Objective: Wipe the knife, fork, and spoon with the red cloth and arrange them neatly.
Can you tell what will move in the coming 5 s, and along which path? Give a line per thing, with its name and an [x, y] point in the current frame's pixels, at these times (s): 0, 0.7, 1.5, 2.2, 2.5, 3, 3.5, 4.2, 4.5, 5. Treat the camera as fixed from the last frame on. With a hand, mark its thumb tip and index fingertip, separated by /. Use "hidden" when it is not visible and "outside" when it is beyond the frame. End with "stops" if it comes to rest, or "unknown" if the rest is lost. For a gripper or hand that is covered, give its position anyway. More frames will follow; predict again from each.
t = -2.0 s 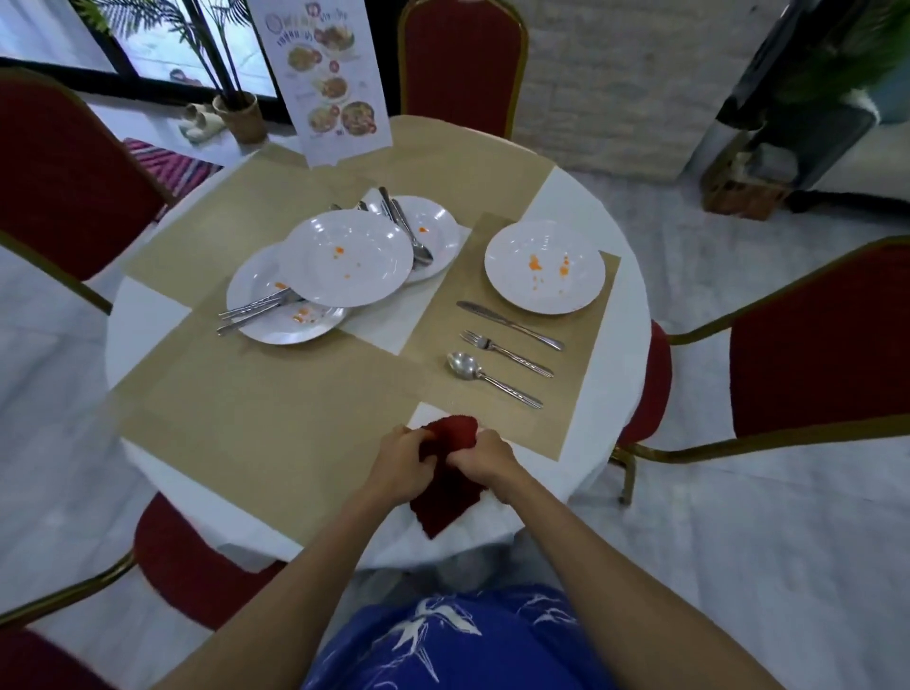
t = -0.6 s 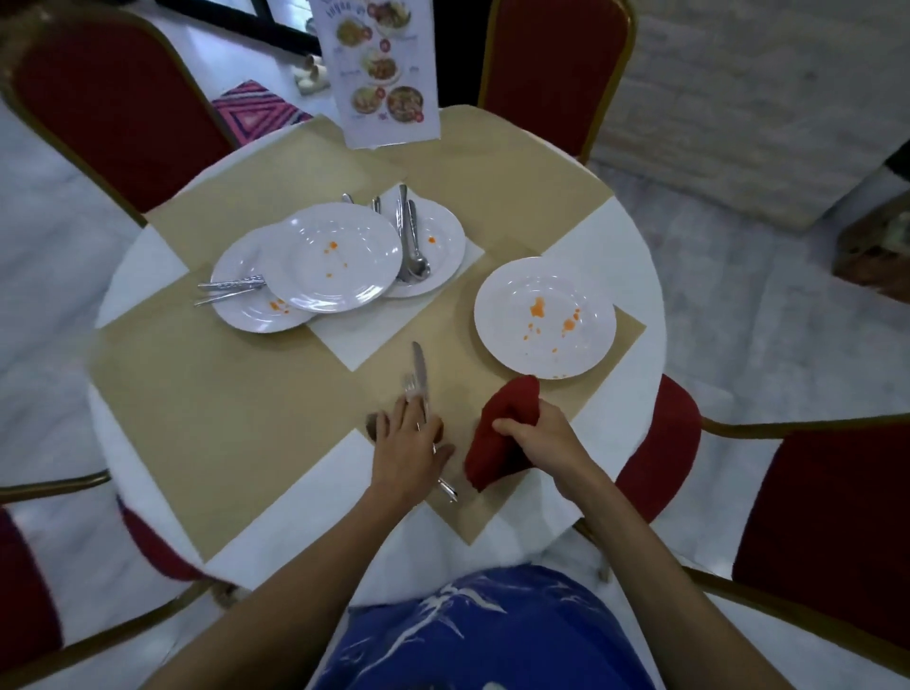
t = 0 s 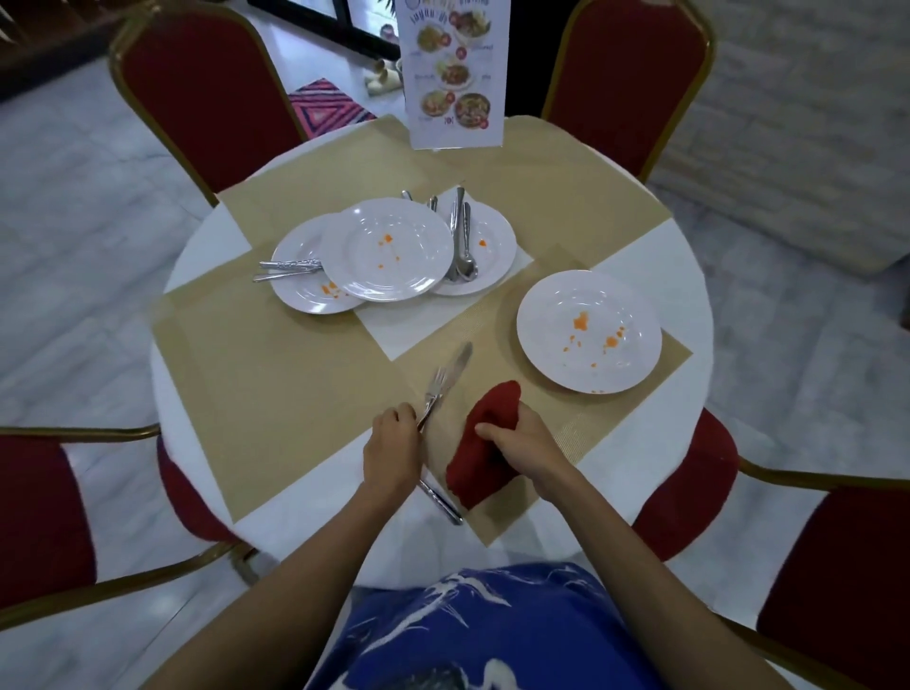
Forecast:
red cloth: [482, 447] [507, 418] [494, 374] [631, 342] [504, 397] [499, 457] [511, 455] [527, 449] [539, 445] [611, 459]
silver table knife: [438, 397] [453, 409] [519, 383] [493, 395] [540, 391] [492, 410] [496, 408] [521, 397] [535, 388] [517, 370]
left hand: [405, 440]/[408, 430] [434, 424]/[444, 441] [502, 418]/[510, 438] [455, 426]/[460, 453] [502, 450]/[519, 465] [471, 375]/[464, 395] [467, 365]/[465, 389] [485, 355]/[490, 374] [524, 393]/[522, 407] [520, 376]/[512, 385]
right hand: [476, 426]/[482, 411] [518, 389]/[509, 382] [506, 368]/[496, 364] [637, 339]/[621, 337] [510, 386]/[495, 387] [495, 413]/[480, 437] [513, 420]/[495, 430] [537, 416]/[518, 429] [547, 413]/[527, 421] [625, 426]/[606, 450]

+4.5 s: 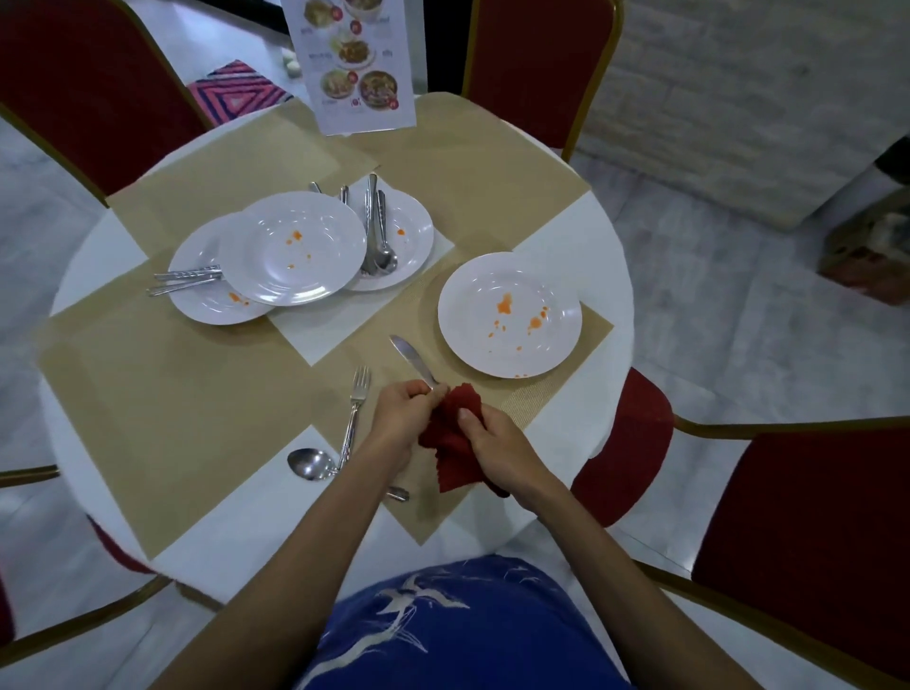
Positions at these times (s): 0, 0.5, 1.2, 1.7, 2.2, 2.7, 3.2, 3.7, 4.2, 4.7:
red cloth: [458, 440] [534, 443] [532, 442] [498, 430] [474, 409] [445, 375] [474, 374] [422, 458] [416, 463] [409, 464]
silver table knife: [437, 387] [434, 366] stops
silver fork: [351, 423] [351, 423] [351, 423] [350, 418] [346, 373] [419, 423] [408, 412] [426, 454] [392, 423] [396, 430]
left hand: [442, 388]/[440, 402] [446, 368]/[439, 378] [452, 371]/[445, 387] [359, 411]/[342, 416] [348, 382]/[347, 387] [417, 420]/[426, 436] [408, 406]/[417, 424] [410, 386]/[403, 416] [364, 369]/[371, 393] [376, 380]/[380, 404]
right hand: [463, 407]/[446, 416] [544, 409]/[529, 434] [544, 410]/[527, 429] [512, 392]/[493, 410] [497, 365]/[472, 379] [454, 352]/[441, 360] [490, 343]/[473, 354] [419, 413]/[401, 427] [409, 432]/[396, 432] [406, 429]/[394, 430]

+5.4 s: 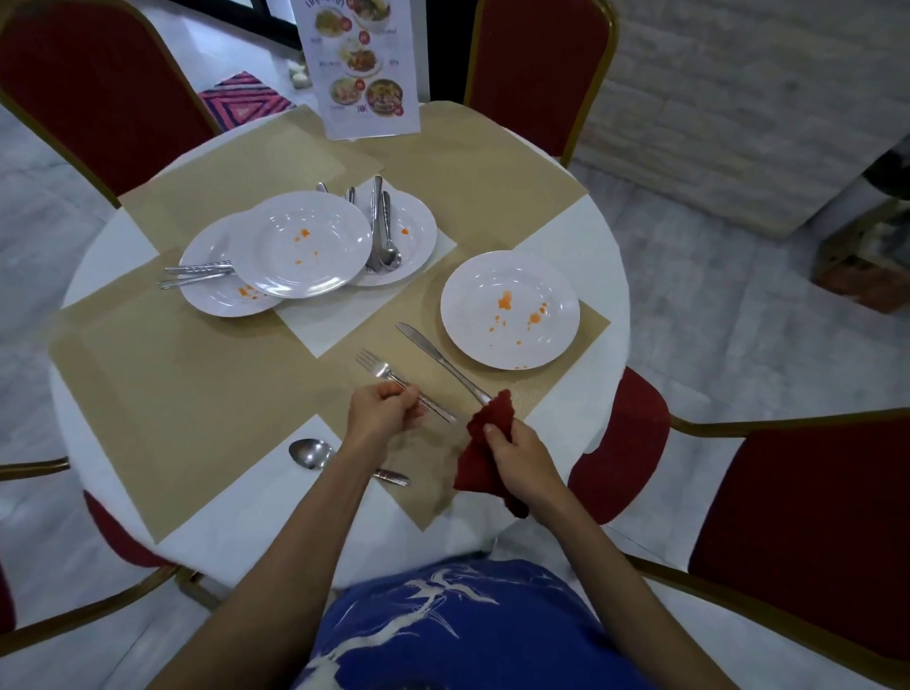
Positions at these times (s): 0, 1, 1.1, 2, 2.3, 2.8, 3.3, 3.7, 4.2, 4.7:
red cloth: [485, 452] [515, 458] [514, 459] [416, 457] [408, 452] [431, 416] [442, 385] [450, 378] [463, 341] [469, 353]
silver fork: [407, 386] [427, 389] [428, 387] [404, 391] stops
silver spoon: [348, 465] [348, 465] [348, 465] [339, 463] [344, 458] [345, 439] [399, 413] [404, 414] [421, 386] [462, 398]
left hand: [418, 393]/[420, 401] [433, 396]/[435, 412] [434, 394]/[435, 411] [328, 454]/[322, 489] [337, 453]/[340, 469] [352, 435]/[350, 438] [413, 394]/[406, 433] [419, 406]/[405, 442] [428, 371]/[420, 404] [411, 367]/[423, 378]
right hand: [487, 422]/[481, 425] [519, 426]/[511, 435] [519, 426]/[510, 436] [425, 408]/[408, 431] [411, 403]/[397, 429] [455, 366]/[434, 382] [433, 363]/[429, 365] [433, 371]/[434, 357] [448, 345]/[450, 342] [454, 356]/[456, 337]

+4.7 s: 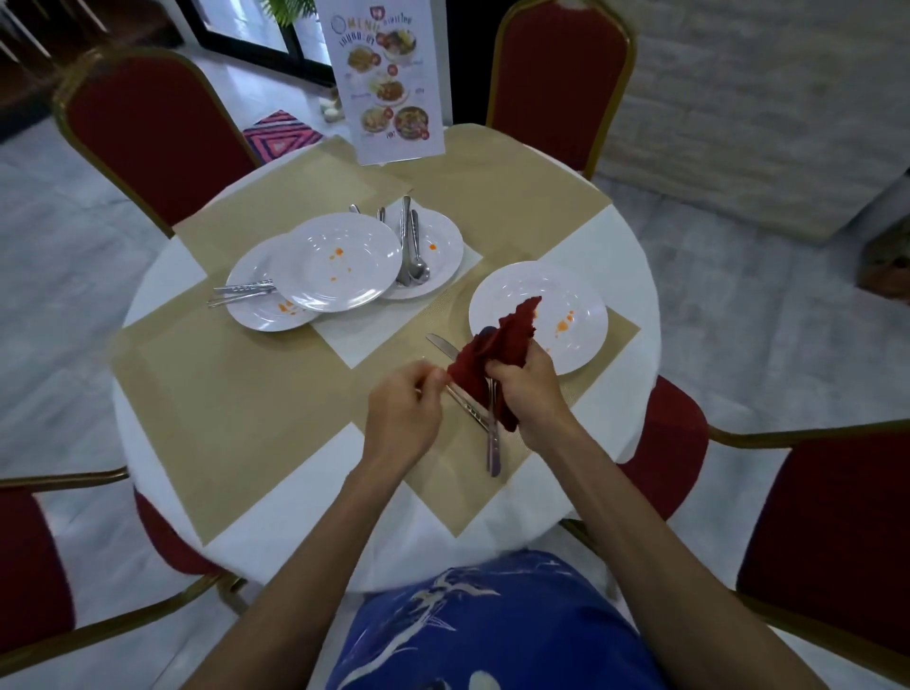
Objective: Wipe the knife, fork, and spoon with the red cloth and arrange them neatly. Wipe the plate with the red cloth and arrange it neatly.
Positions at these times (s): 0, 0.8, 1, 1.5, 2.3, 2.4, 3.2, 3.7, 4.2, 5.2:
red cloth: [498, 357] [456, 429] [449, 420] [443, 448] [533, 460] [534, 463] [537, 462] [603, 460] [653, 330] [427, 396]
silver spoon: [492, 403] [434, 404] [444, 417] [409, 419] [431, 423] [433, 425] [430, 421] [432, 417] [432, 417] hidden
white plate: [539, 317] [539, 317] [539, 317] [539, 317] [539, 317] [539, 317] [539, 317] [536, 315] [544, 348] [420, 351]
left hand: [443, 370]/[455, 382] [389, 339]/[387, 357] [406, 354]/[397, 373] [359, 365]/[365, 382] [446, 423]/[441, 444] [449, 424]/[442, 450] [451, 409]/[442, 443] [504, 332]/[482, 338] [480, 333]/[490, 332] [346, 297]/[368, 306]
right hand: [484, 360]/[485, 342] [436, 412]/[431, 425] [432, 412]/[428, 416] [427, 433]/[427, 427] [524, 441]/[523, 451] [524, 443]/[524, 452] [528, 437]/[527, 450] [595, 433]/[593, 436] [664, 308]/[654, 322] [417, 425]/[437, 392]

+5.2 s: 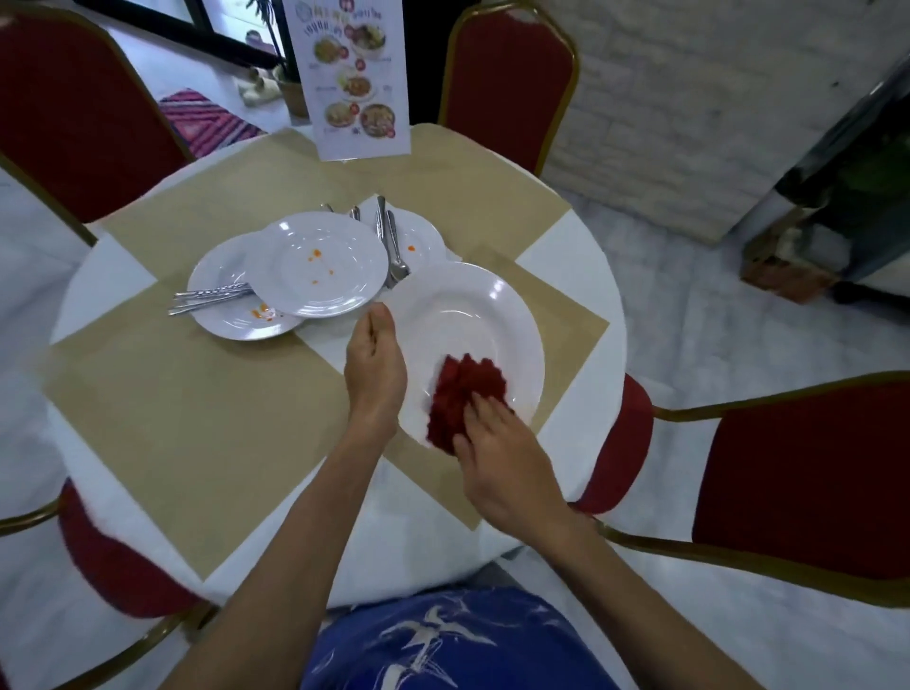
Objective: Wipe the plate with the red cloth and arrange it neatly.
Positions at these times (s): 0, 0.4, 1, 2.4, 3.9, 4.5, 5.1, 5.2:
red cloth: [462, 398] [426, 430] [464, 405] [462, 423] [554, 403] [543, 415] [566, 420] [571, 408]
white plate: [459, 356] [461, 366] [463, 353] [491, 371] [466, 386] [462, 441] [477, 404] [483, 439]
left hand: [378, 305]/[402, 314] [377, 316]/[405, 315] [376, 297]/[395, 291] [405, 307]/[428, 333] [388, 314]/[429, 316] [458, 343]/[454, 371] [409, 326]/[433, 338] [444, 325]/[457, 352]
right hand: [464, 428]/[464, 394] [443, 472]/[429, 430] [493, 453]/[458, 410] [464, 458]/[448, 419] [529, 397]/[540, 379] [526, 411]/[550, 418] [544, 417]/[544, 394] [549, 414]/[546, 384]

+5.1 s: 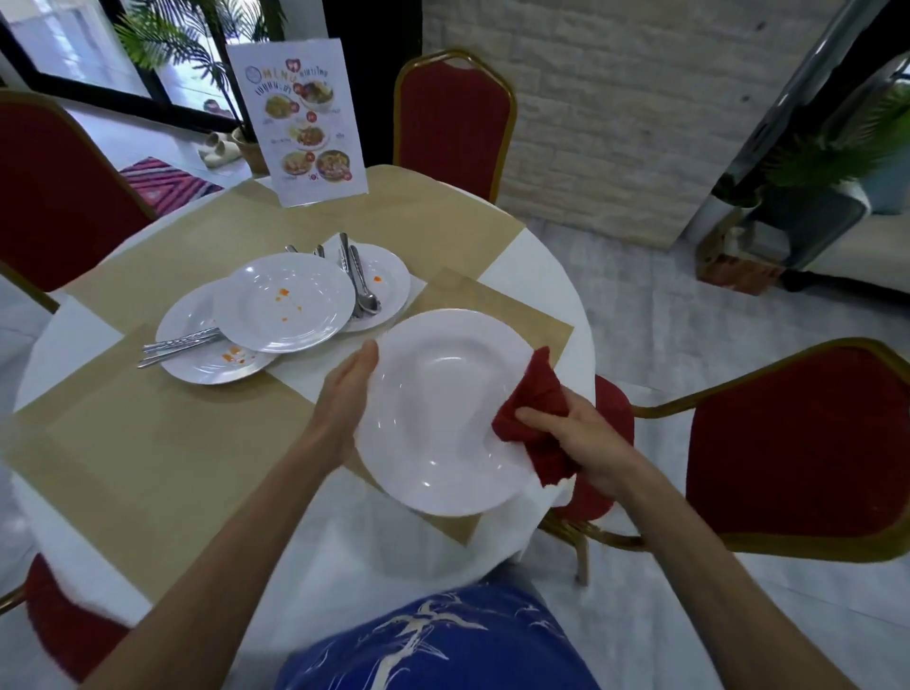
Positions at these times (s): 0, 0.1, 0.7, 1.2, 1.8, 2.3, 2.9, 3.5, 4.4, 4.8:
red cloth: [536, 415] [538, 403] [572, 358] [547, 325] [544, 332] [551, 316] [432, 334] [416, 395] [251, 427] [255, 419]
white plate: [449, 411] [459, 443] [509, 334] [492, 328] stops
white plate: [284, 302] [284, 302] [284, 302] [284, 302] [284, 302] [284, 302] [284, 302] [287, 304] [294, 410] [324, 416]
left hand: [375, 343]/[400, 353] [407, 337]/[424, 362] [442, 324]/[459, 323] [440, 347]/[446, 353] [432, 355]/[439, 362] [419, 349]/[434, 361] [338, 368]/[339, 364] [290, 344]/[284, 346] [163, 405]/[205, 406] [183, 397]/[227, 400]
right hand: [515, 414]/[513, 394] [518, 410]/[513, 383] [563, 346]/[561, 349] [541, 317]/[545, 324] [540, 325]/[540, 327] [545, 305]/[552, 312] [416, 318]/[435, 320] [406, 365]/[396, 372] [234, 468]/[238, 460] [237, 470]/[235, 450]

